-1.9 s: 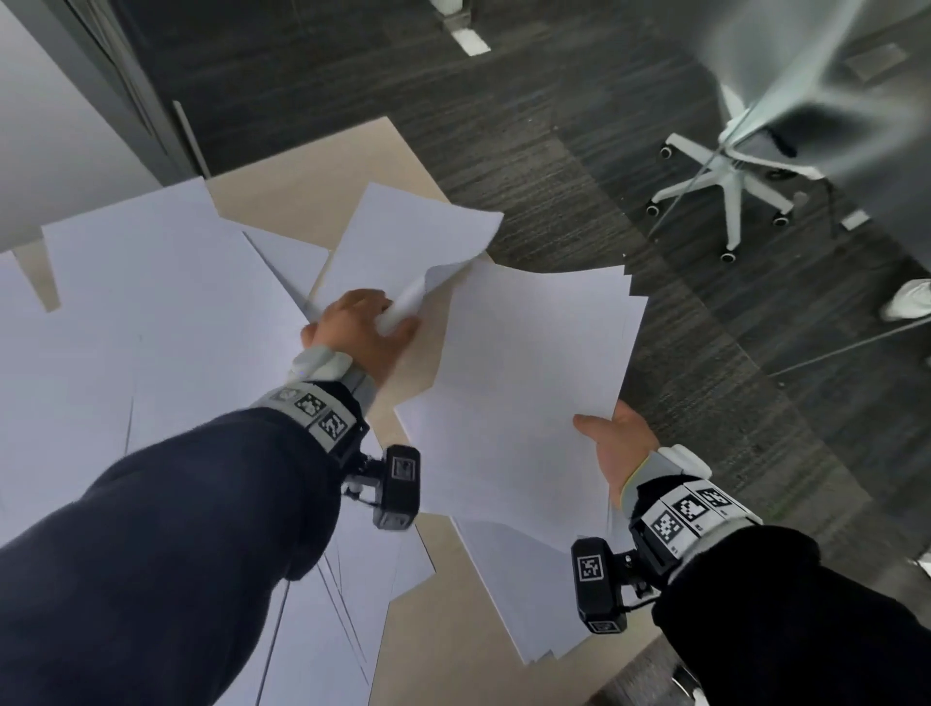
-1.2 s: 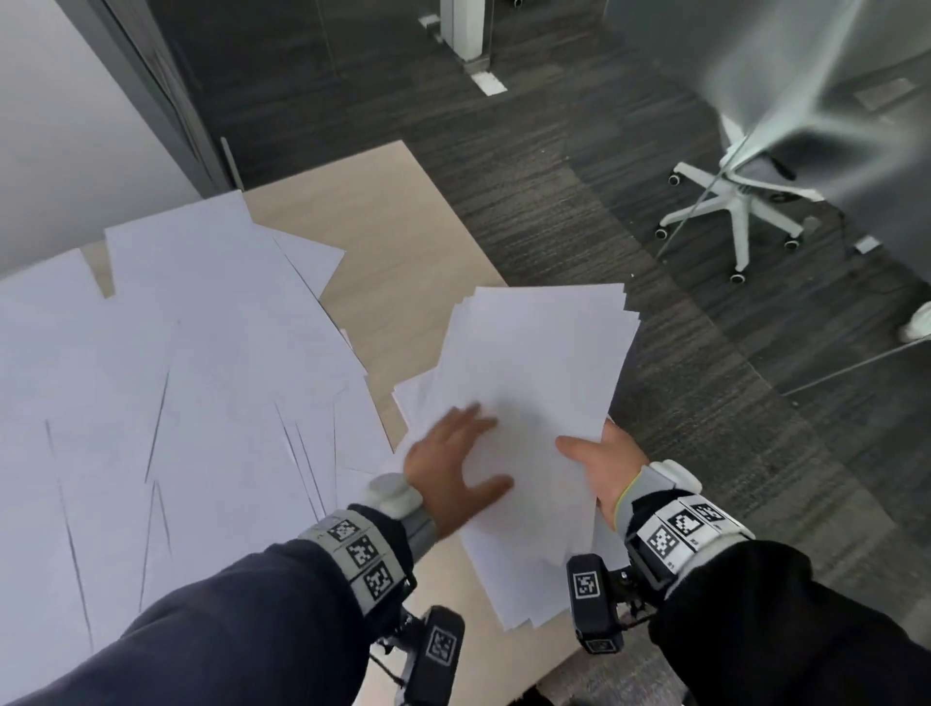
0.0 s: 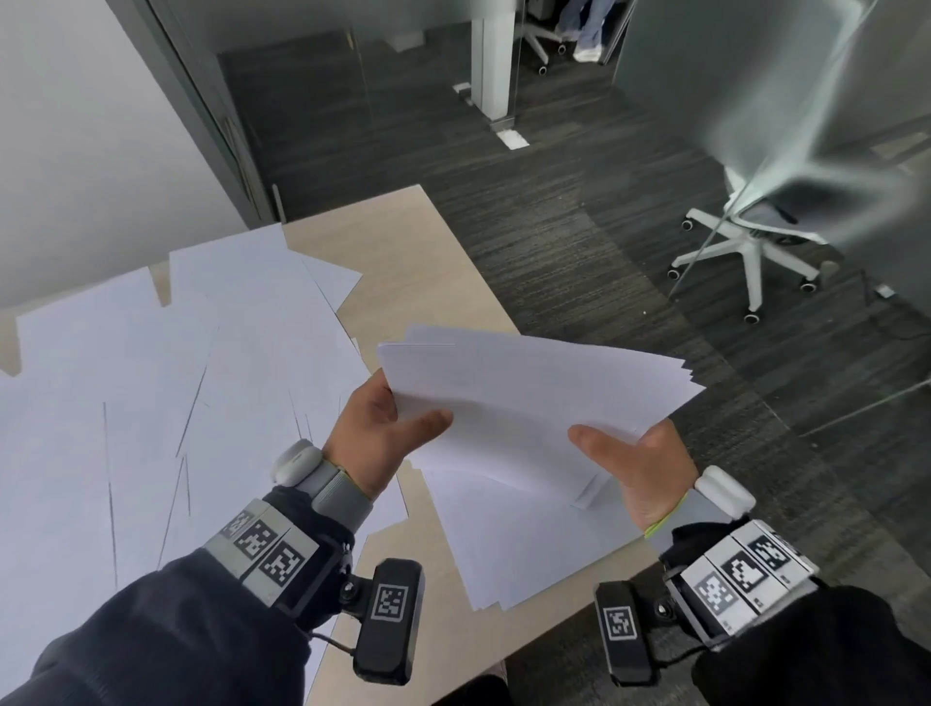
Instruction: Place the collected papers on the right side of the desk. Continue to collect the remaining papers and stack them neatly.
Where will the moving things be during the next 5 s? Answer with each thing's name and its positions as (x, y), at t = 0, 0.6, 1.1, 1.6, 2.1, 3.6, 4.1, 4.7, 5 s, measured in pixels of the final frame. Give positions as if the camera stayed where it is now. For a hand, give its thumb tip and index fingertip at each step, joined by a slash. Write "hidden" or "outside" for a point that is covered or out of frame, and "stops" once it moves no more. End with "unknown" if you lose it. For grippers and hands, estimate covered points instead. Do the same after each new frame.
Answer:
bundle of white paper sheets: (527, 408) (526, 405) (528, 388) (530, 395) (534, 412) (501, 474) (474, 440) stops
left hand: (446, 415)/(440, 364) (445, 399)/(438, 354) (435, 381)/(436, 349) (449, 394)/(449, 363) (463, 447)/(462, 413) (450, 494)/(431, 473) (402, 490)/(406, 472) (328, 555)/(265, 464) (316, 546)/(256, 465)
right hand: (567, 431)/(582, 410) (573, 418)/(592, 381) (573, 407)/(581, 375) (566, 436)/(578, 398) (557, 461)/(566, 439) (558, 441)/(557, 434) (534, 434)/(548, 399) (373, 456)/(380, 439) (367, 454)/(379, 437)

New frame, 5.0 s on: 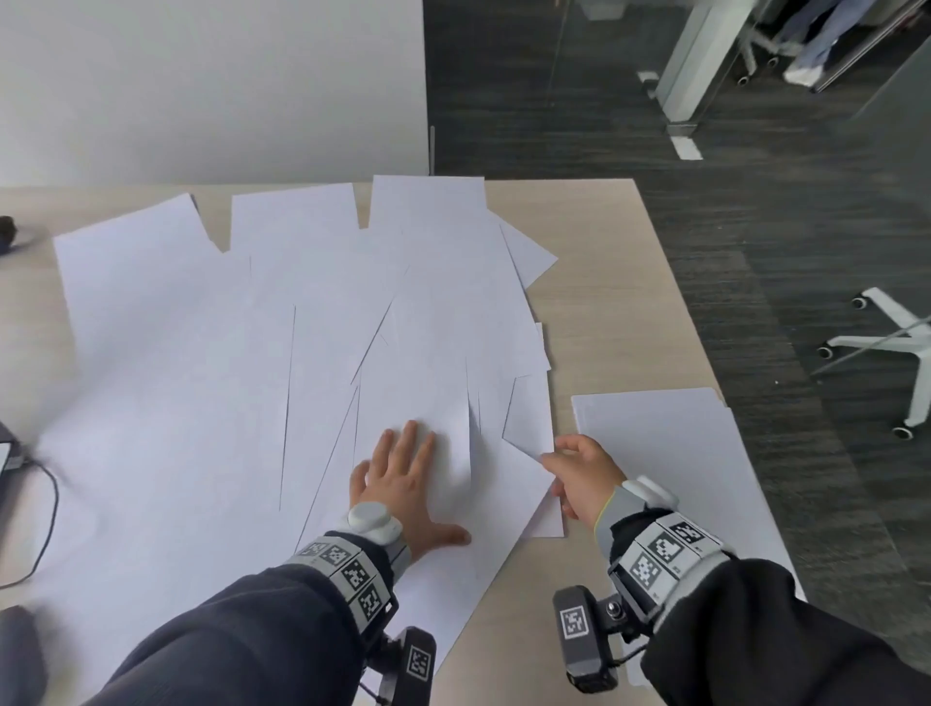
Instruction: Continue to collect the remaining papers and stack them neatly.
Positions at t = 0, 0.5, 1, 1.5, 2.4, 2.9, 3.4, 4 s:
bundle of white paper sheets: (473, 459) (458, 449) (551, 466) (582, 483) (648, 395) (630, 383) (606, 371) (606, 375)
white paper sheet: hidden hidden hidden (471, 298) (492, 278) (497, 271) (618, 344) hidden
white paper sheet: hidden hidden hidden hidden (552, 234) (552, 234) (552, 234) (506, 248)
left hand: (471, 528)/(428, 424) (448, 465)/(418, 421) (597, 482)/(559, 416) (594, 483)/(575, 416) (535, 351)/(465, 302) (508, 329)/(476, 303) (592, 431)/(582, 390) (493, 318)/(449, 264)
right hand: (546, 457)/(552, 441) (546, 448)/(543, 468) (628, 483)/(604, 489) (633, 511)/(621, 503) (693, 430)/(690, 417) (670, 417)/(667, 398) (665, 364)/(646, 388) (647, 410)/(643, 396)

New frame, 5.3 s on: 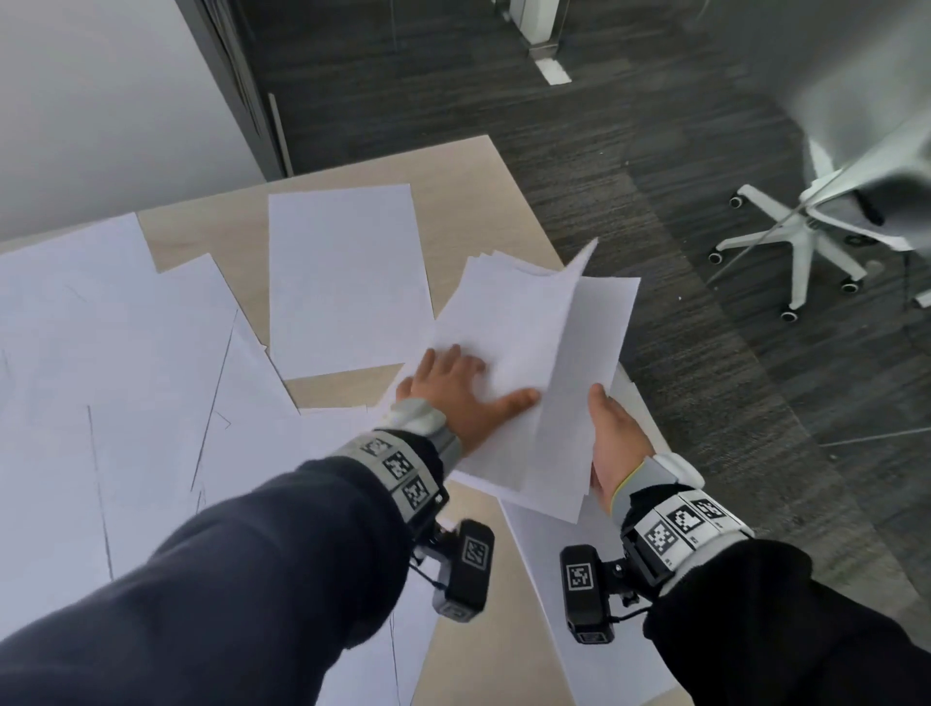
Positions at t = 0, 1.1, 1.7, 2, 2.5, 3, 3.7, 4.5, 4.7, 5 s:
bundle of white paper sheets: (531, 390) (549, 408) (575, 463) (591, 483) (655, 458) (728, 562) (659, 577) (645, 569) (640, 564) (638, 561)
white paper sheet: (346, 280) (372, 275) (578, 466) hidden hidden hidden hidden hidden hidden hidden
left hand: (539, 391)/(482, 363) (382, 330)/(349, 317) (562, 565)/(526, 487) (524, 513)/(496, 456) (520, 443)/(532, 439) (564, 532)/(571, 477) (568, 554)/(557, 543) (554, 581)/(519, 542) (552, 570)/(512, 527) (531, 566)/(504, 523)
right hand: (589, 379)/(569, 393) (598, 438)/(594, 421) (639, 457)/(611, 464) (625, 513)/(616, 491) (682, 522)/(683, 505) (710, 544)/(733, 533) (730, 550)/(707, 536) (699, 529)/(691, 510) (693, 521)/(682, 498) (696, 516)/(687, 492)

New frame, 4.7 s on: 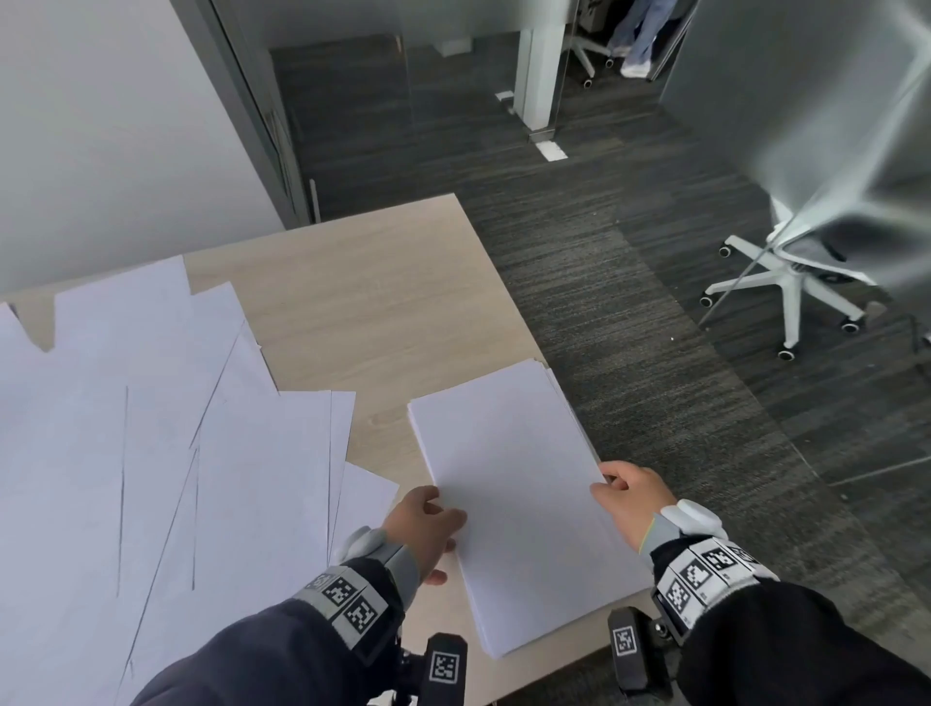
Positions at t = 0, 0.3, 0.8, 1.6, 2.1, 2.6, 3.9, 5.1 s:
bundle of white paper sheets: (527, 504) (520, 498) (505, 482) stops
bundle of white paper sheets: hidden (269, 488) (269, 488) (257, 505) (295, 520) (392, 456) (415, 483) (470, 480)
left hand: (458, 513)/(437, 487) (440, 508)/(428, 481) (282, 584)/(249, 524) (278, 592)/(255, 529) (313, 630)/(325, 551) (303, 591)/(268, 498) (309, 645)/(311, 527) (332, 566)/(311, 485)
right hand: (595, 487)/(593, 472) (594, 479)/(592, 463) (424, 488)/(414, 486) (355, 548)/(347, 551) (340, 512)/(342, 528) (446, 496)/(427, 487) (448, 517)/(438, 504) (514, 514)/(505, 502)

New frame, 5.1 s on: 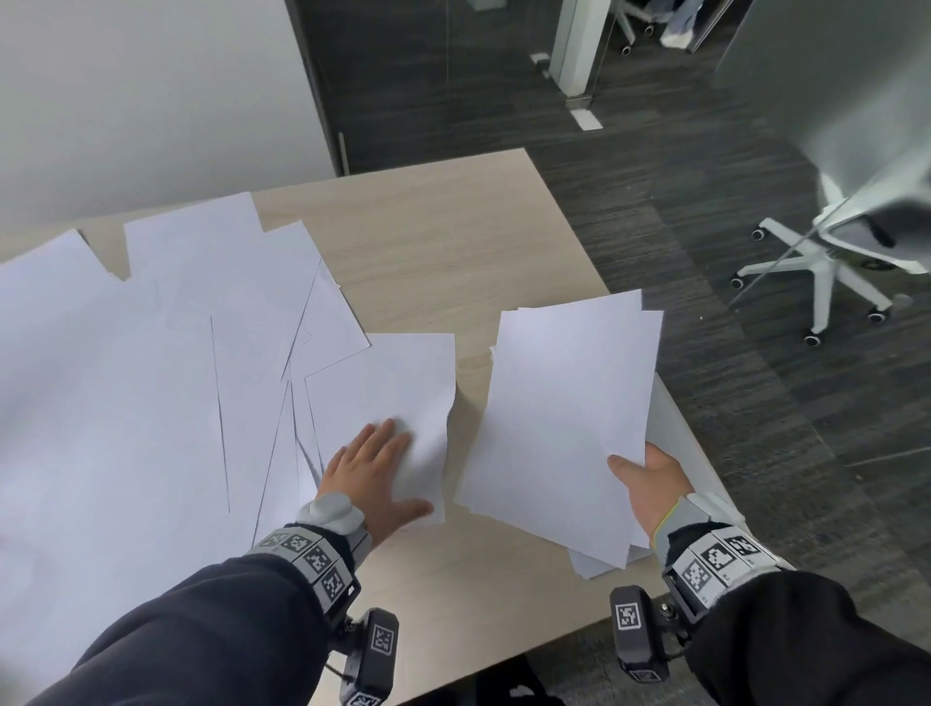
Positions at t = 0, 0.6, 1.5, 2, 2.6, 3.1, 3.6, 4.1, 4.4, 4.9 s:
bundle of white paper sheets: (564, 425) (475, 460) (502, 434) (477, 437) (475, 434) (450, 444) (485, 435) (501, 350) (467, 389) (575, 394)
left hand: (434, 496)/(407, 421) (517, 527)/(492, 452) (371, 473)/(338, 423) (409, 504)/(358, 415) (355, 467)/(346, 444) (503, 523)/(483, 460) (423, 446)/(376, 402) (397, 366)/(403, 347) (380, 420)/(387, 395) (511, 406)/(517, 396)
right hand: (613, 458)/(603, 446) (529, 439)/(523, 447) (547, 459)/(536, 450) (526, 458)/(515, 453) (517, 450)/(506, 444) (516, 421)/(510, 429) (532, 456)/(520, 446) (539, 411)/(537, 404) (510, 437)/(506, 440) (663, 408)/(648, 378)

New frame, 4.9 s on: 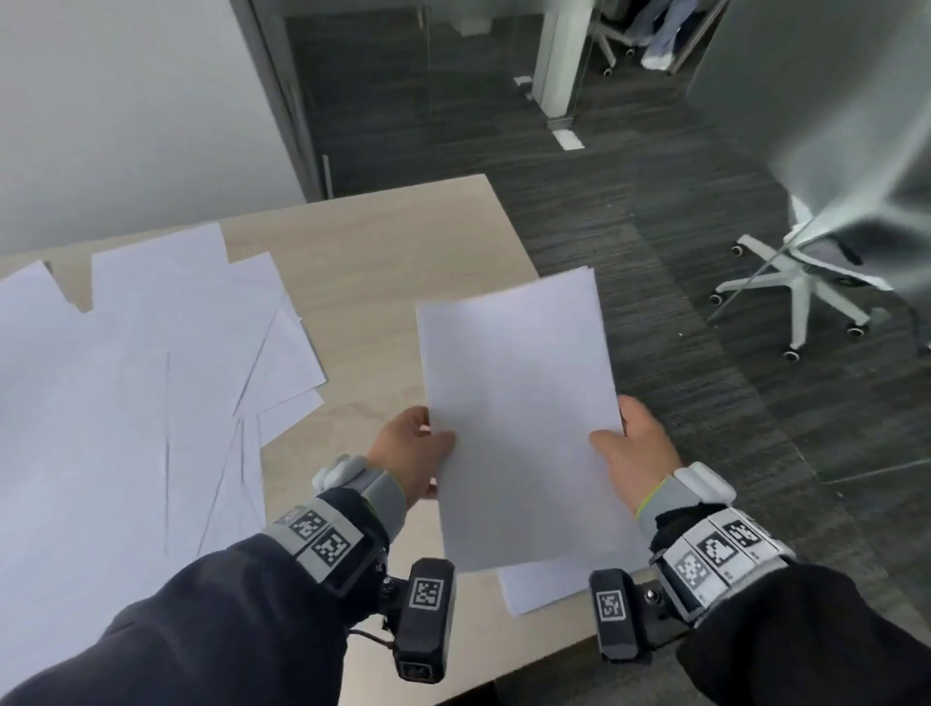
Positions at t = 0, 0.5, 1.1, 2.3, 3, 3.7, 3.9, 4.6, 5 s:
bundle of white paper sheets: (524, 422) (553, 481) (563, 432) stops
white paper sheet: hidden hidden hidden (181, 483) (188, 481) (215, 471) (262, 466) (351, 400) (347, 396)
white paper sheet: hidden hidden hidden hidden hidden hidden (132, 349) (162, 352) (180, 354)
left hand: (448, 438)/(454, 427) (491, 474)/(479, 493) (243, 523)/(251, 523) (156, 614)/(147, 530) (155, 620)/(138, 514) (142, 582)/(170, 499) (154, 512)/(165, 466) (211, 430)/(169, 387) (212, 406)/(190, 393)
right hand: (601, 440)/(585, 409) (629, 465)/(622, 448) (453, 462)/(446, 460) (233, 498)/(247, 466) (255, 485)/(263, 466) (272, 495)/(283, 489) (303, 501)/(311, 486) (397, 428)/(388, 413) (391, 429)/(373, 411)

